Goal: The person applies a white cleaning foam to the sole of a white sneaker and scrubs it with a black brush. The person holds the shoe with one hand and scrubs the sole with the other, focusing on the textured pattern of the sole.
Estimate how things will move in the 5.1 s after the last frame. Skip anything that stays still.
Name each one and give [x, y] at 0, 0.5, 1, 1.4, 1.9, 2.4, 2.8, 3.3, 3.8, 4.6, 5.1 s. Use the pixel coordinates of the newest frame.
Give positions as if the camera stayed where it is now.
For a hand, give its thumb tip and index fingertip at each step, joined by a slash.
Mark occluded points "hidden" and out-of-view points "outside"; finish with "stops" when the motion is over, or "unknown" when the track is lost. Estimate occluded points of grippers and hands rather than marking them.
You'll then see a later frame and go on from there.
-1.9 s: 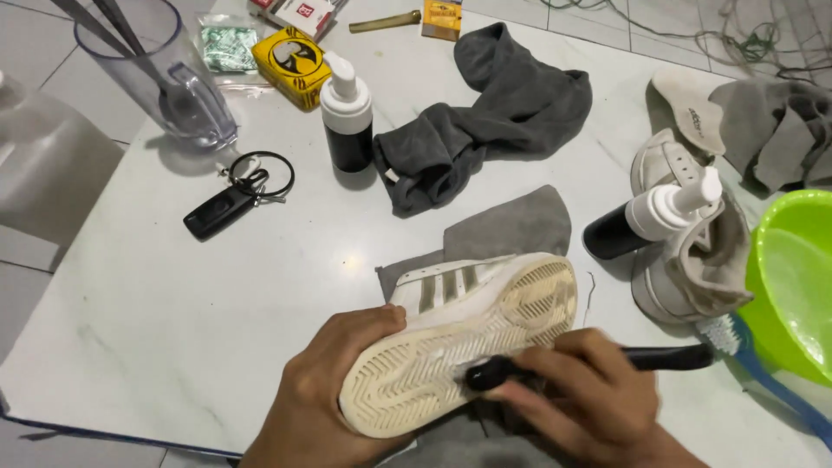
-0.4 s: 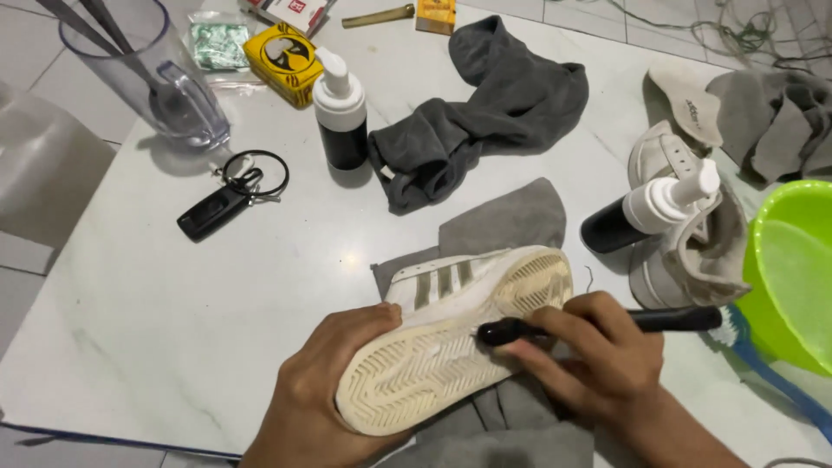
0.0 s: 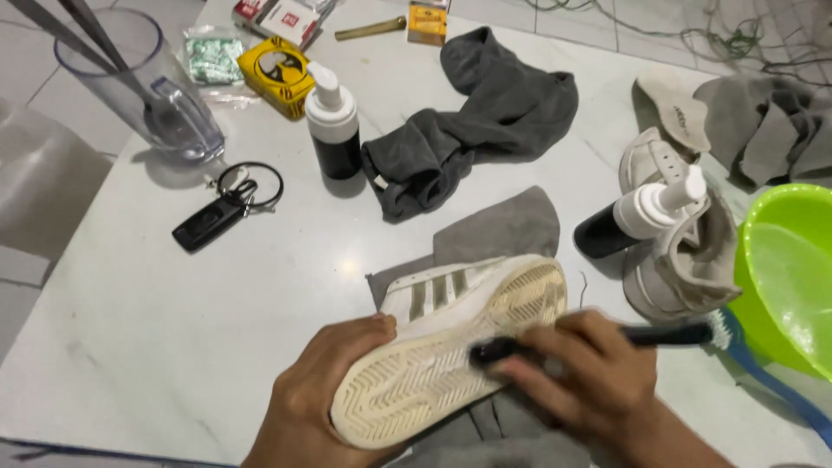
black long-handled brush: [589, 341] [607, 327] [602, 328] [600, 341] [605, 332] [582, 354] [574, 343] [571, 346] [567, 356] [568, 349] [579, 345]
right hand: [501, 359]/[529, 330] [517, 346]/[548, 328] [512, 353]/[533, 342] [506, 358]/[534, 337] [513, 364]/[541, 338] [490, 379]/[507, 358] [479, 378]/[498, 355] [473, 389]/[487, 357] [469, 394]/[482, 369] [473, 394]/[486, 360] [479, 383]/[495, 358]

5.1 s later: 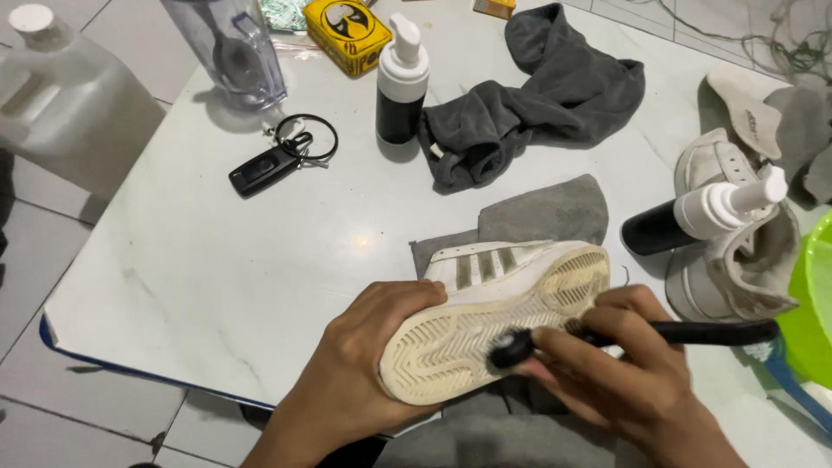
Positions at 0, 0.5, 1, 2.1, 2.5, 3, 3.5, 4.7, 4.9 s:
black long-handled brush: [630, 335] [635, 335] [632, 328] [651, 309] [659, 312] [665, 309] [653, 324] [634, 348] [634, 353]
right hand: [519, 362]/[539, 339] [528, 374]/[548, 343] [528, 366]/[547, 335] [559, 351]/[574, 317] [568, 359]/[584, 326] [560, 349]/[581, 318] [547, 369]/[565, 334] [527, 384]/[554, 344] [517, 381]/[535, 389]

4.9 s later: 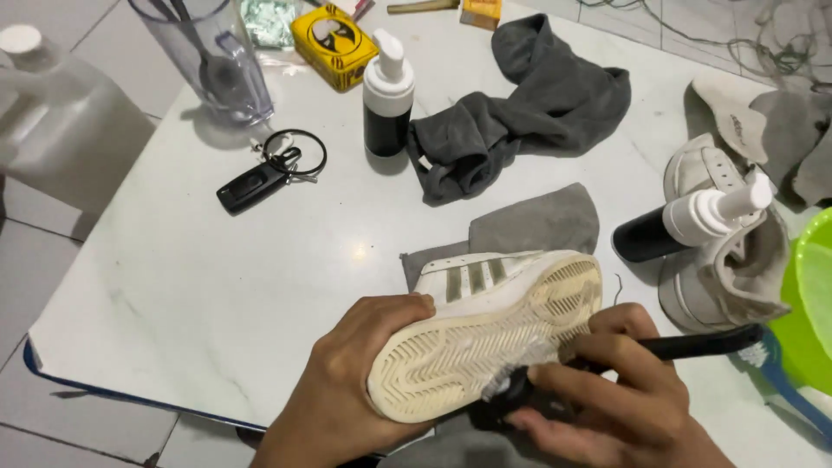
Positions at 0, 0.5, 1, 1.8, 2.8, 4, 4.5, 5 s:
white sneaker with grey stripes: [481, 329] [483, 328] [482, 326] [484, 331] [487, 323] [493, 308] stops
black long-handled brush: [623, 358] [623, 341] [611, 366] [618, 352] [652, 300] [625, 335] [604, 359] [604, 358]
left hand: [454, 404]/[433, 308] [455, 400]/[433, 308] [456, 405]/[434, 308] [455, 405]/[435, 305] [454, 407]/[435, 305] [492, 390]/[435, 326] [485, 376]/[439, 327] [474, 388]/[443, 330]
right hand: [508, 387]/[525, 395] [517, 370]/[540, 361] [500, 395]/[509, 398] [523, 388]/[546, 346] [551, 331]/[573, 325] [571, 312]/[580, 338] [557, 333]/[570, 370] [563, 341]/[574, 373]

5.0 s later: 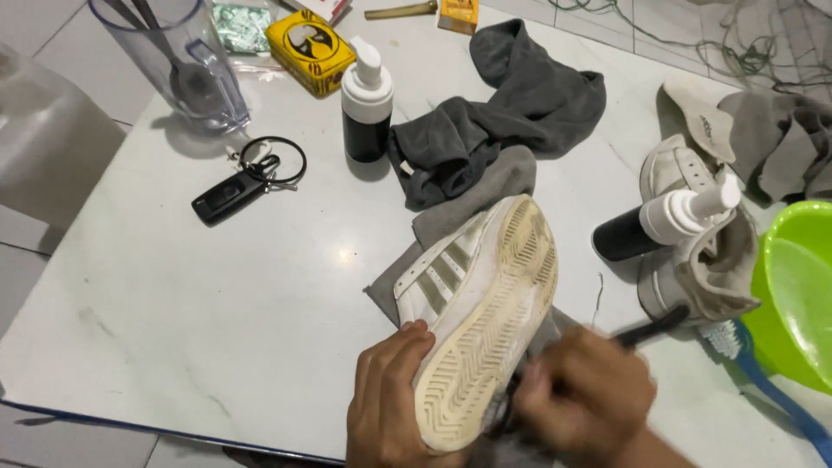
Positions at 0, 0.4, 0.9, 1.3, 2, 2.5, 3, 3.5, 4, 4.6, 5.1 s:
white sneaker with grey stripes: [477, 313] [482, 314] [482, 318] [486, 314] [485, 313] [475, 315] [480, 311] [462, 315] [470, 316] [471, 312] [466, 327]
black long-handled brush: [589, 360] [606, 338] [594, 357] [627, 298] [645, 277] [642, 287] [614, 316] [624, 293] [601, 310] [627, 282] [609, 312]
left hand: [463, 397]/[430, 340] [466, 403]/[432, 341] [468, 412]/[434, 343] [474, 387]/[434, 338] [480, 405]/[426, 332] [442, 388]/[411, 336] [447, 372]/[417, 330] [429, 380]/[399, 332] [441, 377]/[403, 332] [428, 391]/[401, 340] [424, 421]/[400, 367]
right hand: [548, 345]/[560, 376] [544, 341]/[551, 361] [545, 340]/[552, 366] [570, 313]/[585, 349] [587, 287]/[599, 320] [578, 292]/[587, 321] [570, 300]/[573, 315] [576, 275]/[584, 300] [566, 283]/[575, 310] [569, 285]/[581, 312] [560, 310]/[566, 332]

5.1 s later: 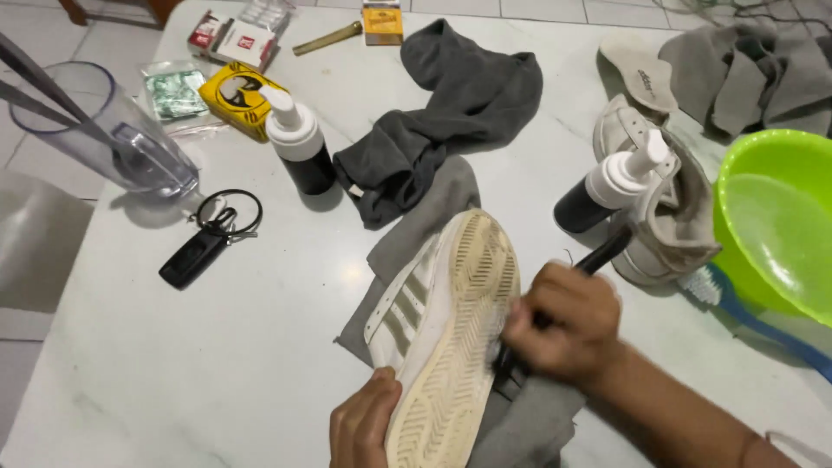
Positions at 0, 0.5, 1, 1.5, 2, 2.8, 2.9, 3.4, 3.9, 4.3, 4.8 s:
black long-handled brush: [560, 299] [567, 286] [559, 294] [553, 290] [558, 288] [567, 337] [544, 351] [566, 283] [557, 328] [562, 317] [555, 316]
left hand: [416, 438]/[389, 389] [412, 439]/[392, 389] [410, 443]/[391, 386] [409, 450]/[391, 390] [416, 445]/[394, 385] [442, 433]/[383, 365] [435, 446]/[396, 369] [431, 450]/[400, 373] [419, 454]/[404, 376] [412, 454]/[405, 379] [429, 461]/[400, 375]
right hand: [514, 307]/[526, 326] [516, 295]/[529, 315] [507, 299]/[522, 318] [499, 297]/[516, 314] [499, 299]/[517, 309] [499, 354]/[516, 359] [495, 343]/[514, 360] [512, 287]/[531, 293] [494, 369]/[510, 349] [513, 317]/[529, 323] [504, 320]/[518, 330]

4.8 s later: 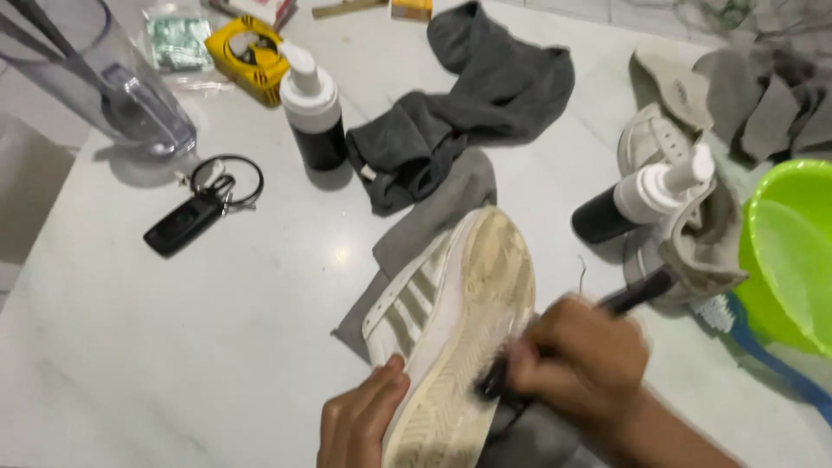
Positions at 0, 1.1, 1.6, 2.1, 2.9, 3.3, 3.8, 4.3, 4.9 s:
black long-handled brush: [575, 331] [609, 316] [607, 310] [606, 309] [625, 320] [626, 310] [625, 326] [618, 325] [610, 322]
left hand: outside/[400, 377] [422, 442]/[416, 389] [445, 445]/[418, 389] [439, 443]/[416, 389] [437, 441]/[418, 394] [441, 440]/[417, 394] [423, 433]/[416, 396] [432, 436]/[418, 394] [434, 446]/[414, 393]
right hand: [518, 330]/[531, 341] [524, 323]/[543, 337] [521, 316]/[541, 331] [523, 314]/[549, 339] [530, 317]/[557, 331] [538, 310]/[561, 319] [529, 325]/[555, 342] [519, 325]/[549, 338] [538, 319]/[566, 347]

